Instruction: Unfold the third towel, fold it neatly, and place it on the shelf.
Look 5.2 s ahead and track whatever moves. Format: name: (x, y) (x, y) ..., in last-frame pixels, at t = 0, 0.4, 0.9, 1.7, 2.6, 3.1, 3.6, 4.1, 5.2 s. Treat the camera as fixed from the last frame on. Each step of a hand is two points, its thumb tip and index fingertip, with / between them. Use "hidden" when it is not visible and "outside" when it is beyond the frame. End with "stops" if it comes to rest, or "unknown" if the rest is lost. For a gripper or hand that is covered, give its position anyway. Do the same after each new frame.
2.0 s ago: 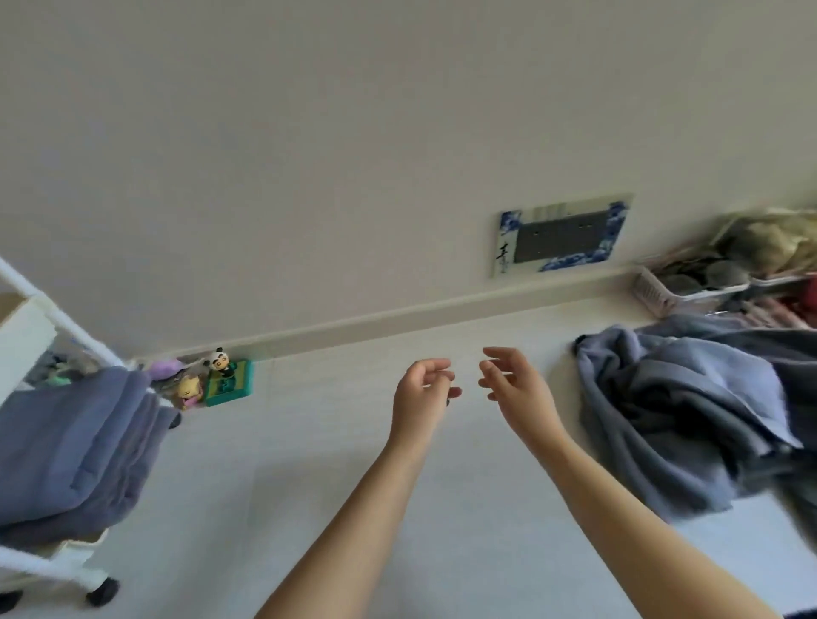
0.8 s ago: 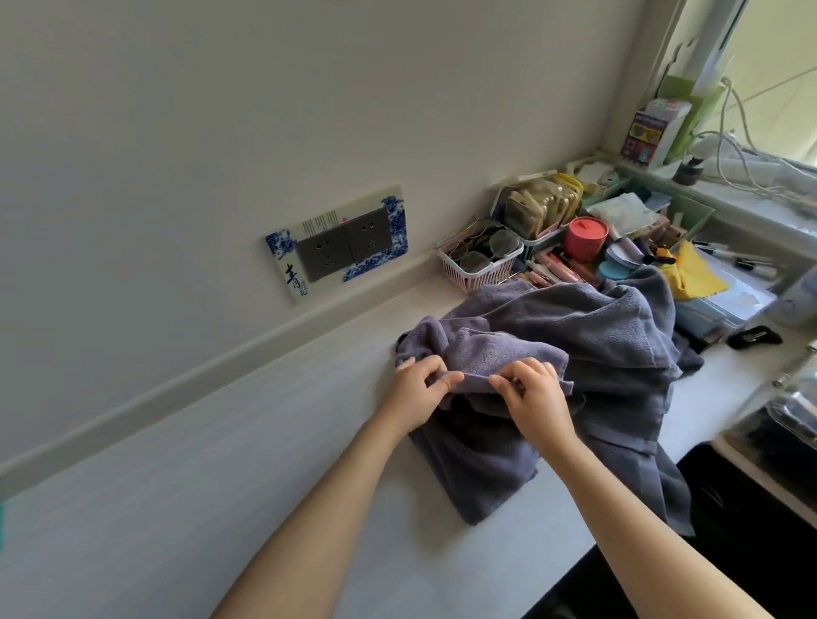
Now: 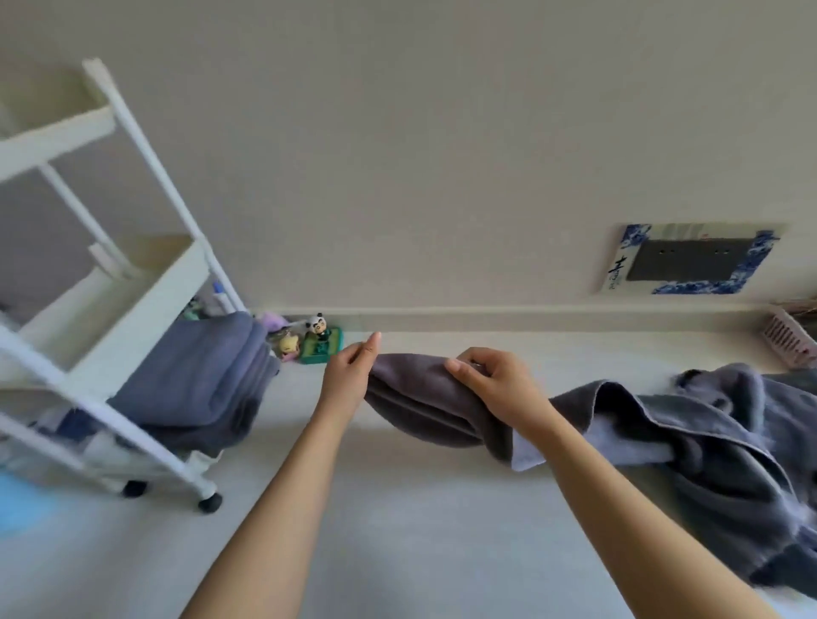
purple-grey towel: (613, 424) (427, 454) (423, 470) (480, 424) (511, 463) (512, 475) (498, 470) (497, 439) (513, 426)
left hand: (375, 334)/(375, 361) (283, 401)/(301, 429) (275, 414)/(281, 439) (352, 413)/(349, 394) (376, 413)/(357, 395) (371, 419)/(352, 403) (365, 397)/(345, 375) (367, 438)/(365, 439) (399, 512)/(391, 491)
right hand: (441, 360)/(444, 379) (336, 359)/(351, 375) (353, 380)/(384, 382) (381, 398)/(389, 390) (471, 432)/(469, 416) (489, 393)/(499, 408) (447, 406)/(446, 386) (431, 464)/(437, 465) (450, 452)/(447, 433)

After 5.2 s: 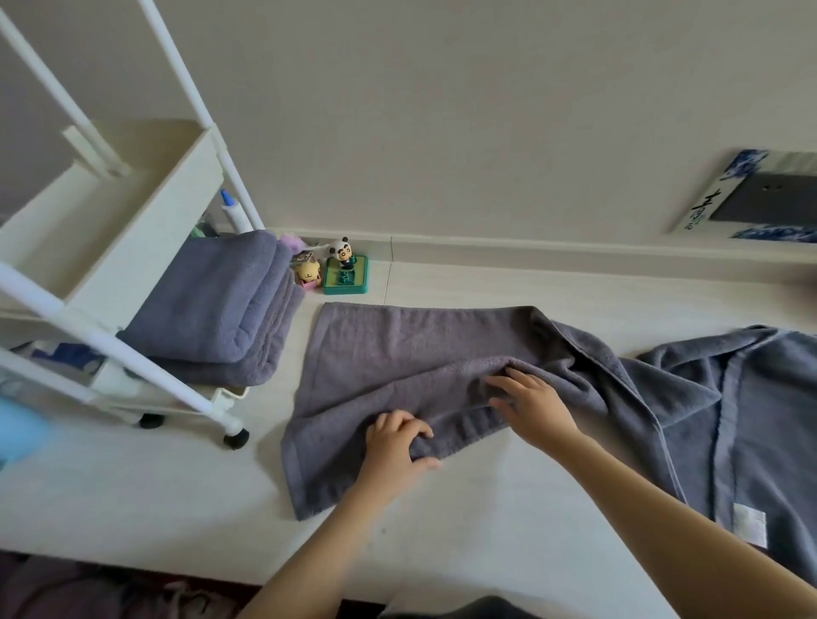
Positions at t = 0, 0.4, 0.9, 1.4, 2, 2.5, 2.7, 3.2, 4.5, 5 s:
purple-grey towel: (562, 376) (553, 373) (559, 383) (547, 409) (548, 438) (545, 427) (548, 420) (593, 438) (612, 402) (579, 403)
left hand: (439, 458)/(428, 436) (429, 471)/(421, 461) (456, 382)/(457, 362) (478, 372)/(474, 352) (503, 394)/(505, 370) (605, 428)/(600, 420) (664, 474)/(666, 457) (673, 372)/(639, 389) (675, 316)/(665, 309) (601, 429)/(540, 402)
right hand: (493, 400)/(489, 380) (482, 430)/(483, 422) (489, 444)/(489, 435) (532, 498)/(539, 490) (568, 525)/(582, 541) (640, 498)/(663, 497) (661, 492)/(674, 500) (793, 499)/(809, 516) (806, 358)/(781, 337) (715, 467)/(704, 462)

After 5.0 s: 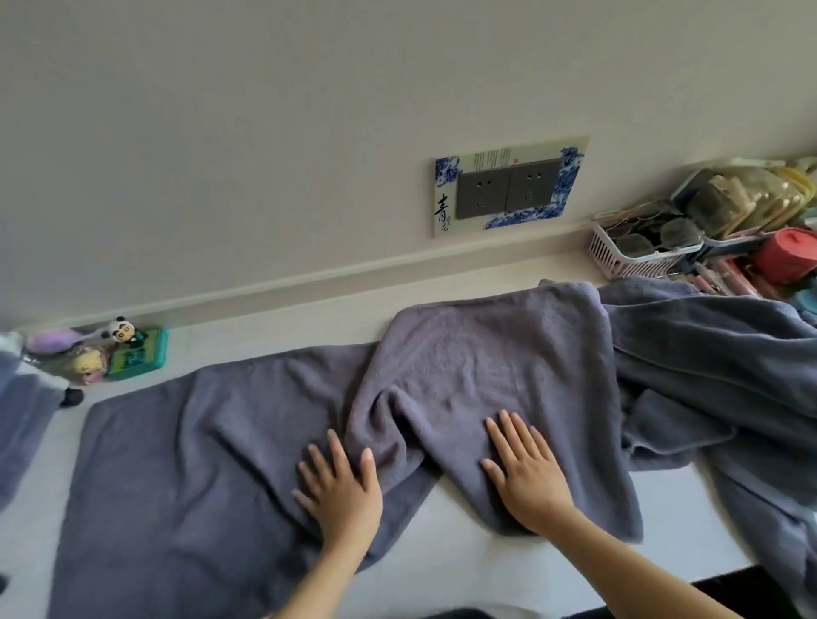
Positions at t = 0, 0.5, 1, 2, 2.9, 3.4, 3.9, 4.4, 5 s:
purple-grey towel: (364, 428) (380, 448) (370, 458) (299, 501) (351, 460) (383, 435) (359, 439) (390, 442) (512, 453)
left hand: (367, 453)/(334, 436) (369, 469)/(335, 438) (294, 502)/(263, 485) (163, 584)/(151, 538) (479, 430)/(461, 410) (506, 371)/(496, 362) (518, 371)/(515, 360) (557, 386)/(559, 388) (646, 353)/(606, 388)
right hand: (485, 452)/(496, 444) (491, 460)/(495, 438) (445, 501)/(449, 468) (326, 570)/(358, 498) (603, 433)/(616, 419) (598, 377)/(598, 365) (543, 440)/(537, 439) (570, 435)/(585, 445) (706, 397)/(711, 399)

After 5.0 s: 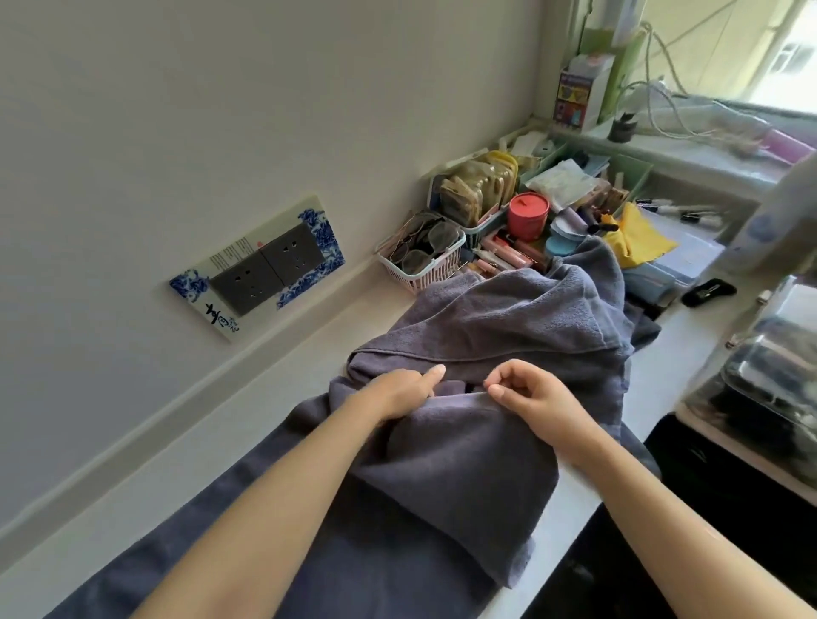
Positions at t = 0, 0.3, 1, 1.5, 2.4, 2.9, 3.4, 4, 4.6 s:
purple-grey towel: (377, 523) (462, 431) (332, 525) outside outside outside outside outside (266, 605)
left hand: (443, 363)/(429, 410) (467, 210)/(461, 265) (289, 330)/(279, 315) outside outside outside outside outside (209, 602)/(186, 560)
right hand: (489, 388)/(489, 390) (586, 268)/(582, 268) (335, 407)/(351, 434) outside outside outside outside outside (288, 525)/(293, 490)

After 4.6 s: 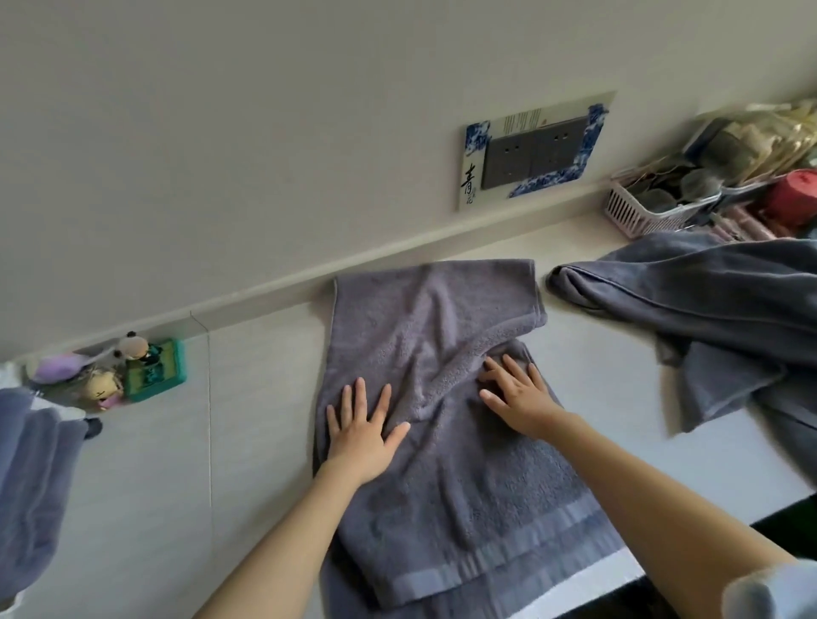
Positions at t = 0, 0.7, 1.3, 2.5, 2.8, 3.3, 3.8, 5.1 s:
purple-grey towel: (447, 440) (451, 398) (443, 380) (445, 389) (454, 411) (457, 428) (465, 465) (465, 478)
left hand: (404, 417)/(383, 380) (373, 330)/(359, 330) (337, 281)/(334, 290) (323, 292)/(310, 298) (338, 378)/(319, 379) (375, 477)/(365, 474) (349, 517)/(336, 533) (372, 608)/(339, 614)
right hand: (481, 386)/(480, 363) (507, 336)/(511, 341) (492, 258)/(500, 267) (511, 266)/(519, 260) (538, 354)/(546, 345) (562, 439)/(581, 448) (608, 482)/(614, 501) (611, 540)/(646, 541)

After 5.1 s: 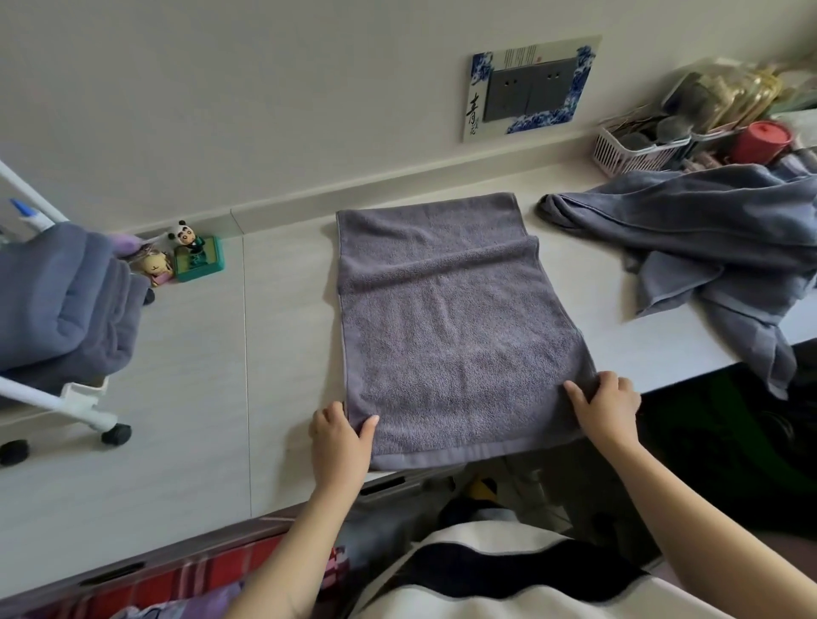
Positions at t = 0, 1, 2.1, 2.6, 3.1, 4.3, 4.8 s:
purple-grey towel: (453, 332) (449, 290) (430, 321) (435, 321) (435, 321) (435, 321) (441, 327)
left hand: (373, 424)/(346, 426) (342, 345)/(337, 328) (322, 391)/(330, 376) (387, 391)/(368, 378) (397, 357)/(385, 346) (401, 273)/(395, 273) (357, 256)/(331, 255)
right hand: (567, 388)/(596, 392) (556, 324)/(554, 307) (546, 356)/(537, 343) (490, 370)/(502, 338) (483, 338)/(481, 324) (460, 258)/(455, 265) (472, 258)/(484, 256)

